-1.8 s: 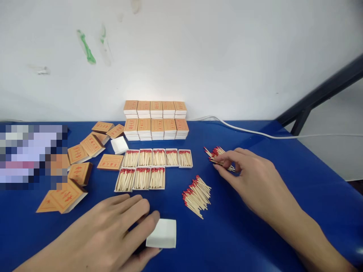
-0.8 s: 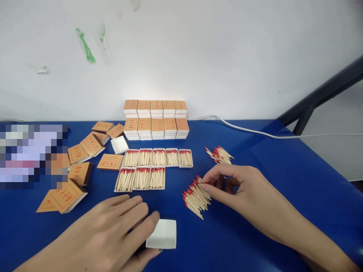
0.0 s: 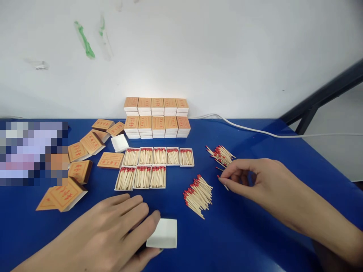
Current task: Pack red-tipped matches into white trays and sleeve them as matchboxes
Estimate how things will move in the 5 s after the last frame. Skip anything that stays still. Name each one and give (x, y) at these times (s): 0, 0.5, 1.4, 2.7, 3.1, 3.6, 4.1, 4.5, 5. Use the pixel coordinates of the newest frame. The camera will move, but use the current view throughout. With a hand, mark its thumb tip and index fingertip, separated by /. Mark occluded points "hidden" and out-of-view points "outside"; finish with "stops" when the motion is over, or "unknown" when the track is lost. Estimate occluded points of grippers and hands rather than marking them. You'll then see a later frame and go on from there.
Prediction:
bunch of red-tipped matches: (198, 196) (198, 196) (198, 196) (197, 203) (196, 204) (197, 198) (161, 230) (157, 231) (158, 231)
left hand: (159, 238)/(161, 218) (158, 241)/(160, 220) (160, 238)/(162, 218) (159, 238)/(160, 220) (157, 237)/(159, 220) (158, 234)/(159, 218) (155, 231)/(147, 230) (156, 229)/(140, 234) (152, 229)/(152, 223)
right hand: (220, 178)/(224, 186) (210, 171)/(211, 177) (216, 172)/(217, 178) (191, 200)/(196, 204) (185, 200)/(196, 202) (190, 190)/(198, 194) (157, 231)/(165, 237) (165, 230)/(161, 237) (167, 225)/(160, 235)

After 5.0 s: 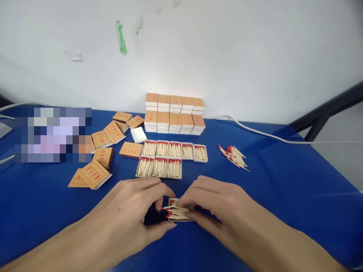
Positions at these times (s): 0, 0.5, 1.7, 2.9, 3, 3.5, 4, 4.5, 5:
white matchbox tray: (181, 210) (182, 210) (181, 211) (180, 203) (179, 201) (180, 205) (183, 204) (180, 200) (179, 199)
bunch of red-tipped matches: (179, 212) (181, 210) (181, 212) (179, 203) (179, 201) (180, 204) (181, 204) (180, 200) (179, 199)
left hand: (170, 212)/(172, 206) (176, 208)/(178, 214) (177, 223)/(181, 200) (172, 202)/(178, 183) (172, 202)/(178, 184) (169, 206)/(180, 185) (174, 207)/(183, 197) (172, 204)/(180, 198) (173, 202)/(180, 194)
right hand: (186, 209)/(179, 216) (183, 208)/(183, 212) (189, 213)/(190, 216) (191, 202)/(188, 205) (193, 200)/(189, 203) (190, 197)/(190, 205) (208, 176)/(208, 177) (206, 199)/(211, 196) (207, 188)/(211, 193)

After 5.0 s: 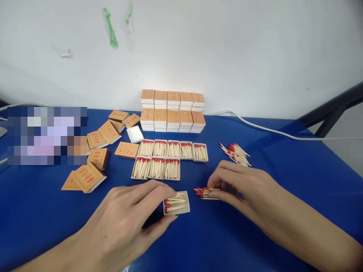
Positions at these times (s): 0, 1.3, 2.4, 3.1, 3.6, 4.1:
left hand: (169, 206)/(177, 198) (171, 212)/(168, 209) (175, 207)/(180, 211) (172, 210)/(176, 189) (171, 208)/(178, 191) (164, 204)/(182, 199)
right hand: (207, 190)/(211, 196) (184, 211)/(180, 216) (190, 203)/(188, 212) (183, 203)/(181, 204) (180, 206)/(180, 208) (202, 193)/(204, 184)

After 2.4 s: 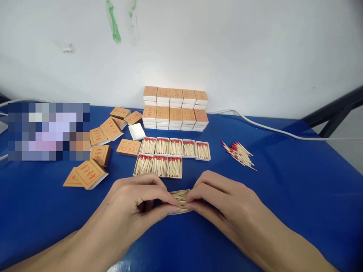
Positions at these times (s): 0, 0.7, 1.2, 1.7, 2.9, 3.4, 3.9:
white matchbox tray: (180, 202) (176, 199) (178, 204) (179, 195) (179, 203) (178, 203) (180, 210)
bunch of red-tipped matches: (180, 200) (175, 199) (178, 204) (179, 195) (179, 203) (177, 202) (177, 210)
left hand: (176, 204)/(182, 209) (173, 208)/(178, 187) (172, 206)/(180, 189) (166, 201)/(184, 197) (174, 204)/(181, 184) (169, 206)/(179, 184) (171, 216)/(184, 186)
right hand: (192, 201)/(190, 210) (185, 201)/(183, 202) (182, 203)/(182, 206) (204, 192)/(206, 182) (204, 196)/(210, 202) (208, 184)/(219, 194) (183, 209)/(187, 216)

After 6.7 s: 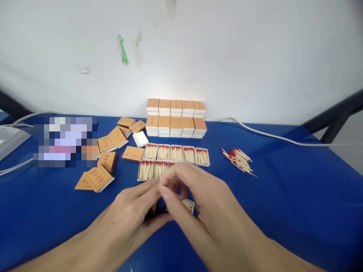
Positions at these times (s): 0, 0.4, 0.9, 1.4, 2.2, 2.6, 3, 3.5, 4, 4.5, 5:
white matchbox tray: hidden (186, 206) (192, 179) (192, 179) (190, 174) stops
white matchbox tray: (141, 139) (141, 139) (141, 139) (141, 139) (141, 139) (141, 139) (141, 139) (139, 138) (135, 130) (203, 214) (198, 213)
bunch of red-tipped matches: hidden (186, 206) (192, 179) (192, 178) (190, 174) stops
right hand: (165, 187)/(162, 207) (202, 223)/(189, 222) (202, 188)/(192, 188) (200, 187)/(190, 177) (200, 184)/(192, 171) (198, 183)/(191, 170) (222, 157)/(213, 166) (261, 131)/(256, 143) (251, 134)/(252, 146) (240, 145)/(241, 150) (232, 156)/(239, 153)

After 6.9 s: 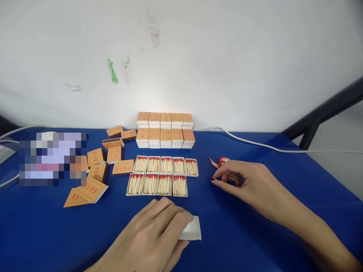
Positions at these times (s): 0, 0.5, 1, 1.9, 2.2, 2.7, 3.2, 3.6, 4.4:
bunch of red-tipped matches: (225, 168) (225, 168) (227, 171) (227, 171) (227, 171) (227, 172) (225, 177) (220, 181) (219, 183)
single red-tipped match: (218, 182) (212, 193) (212, 193) (212, 193) (212, 193) (212, 193) (212, 193) (212, 193) hidden
right hand: (211, 178)/(216, 181) (218, 166)/(222, 165) (223, 158)/(227, 164) (225, 153)/(226, 153) (225, 155)/(228, 158) (219, 162)/(226, 158) (212, 172)/(218, 168) (209, 181)/(213, 177) (211, 187)/(213, 192)

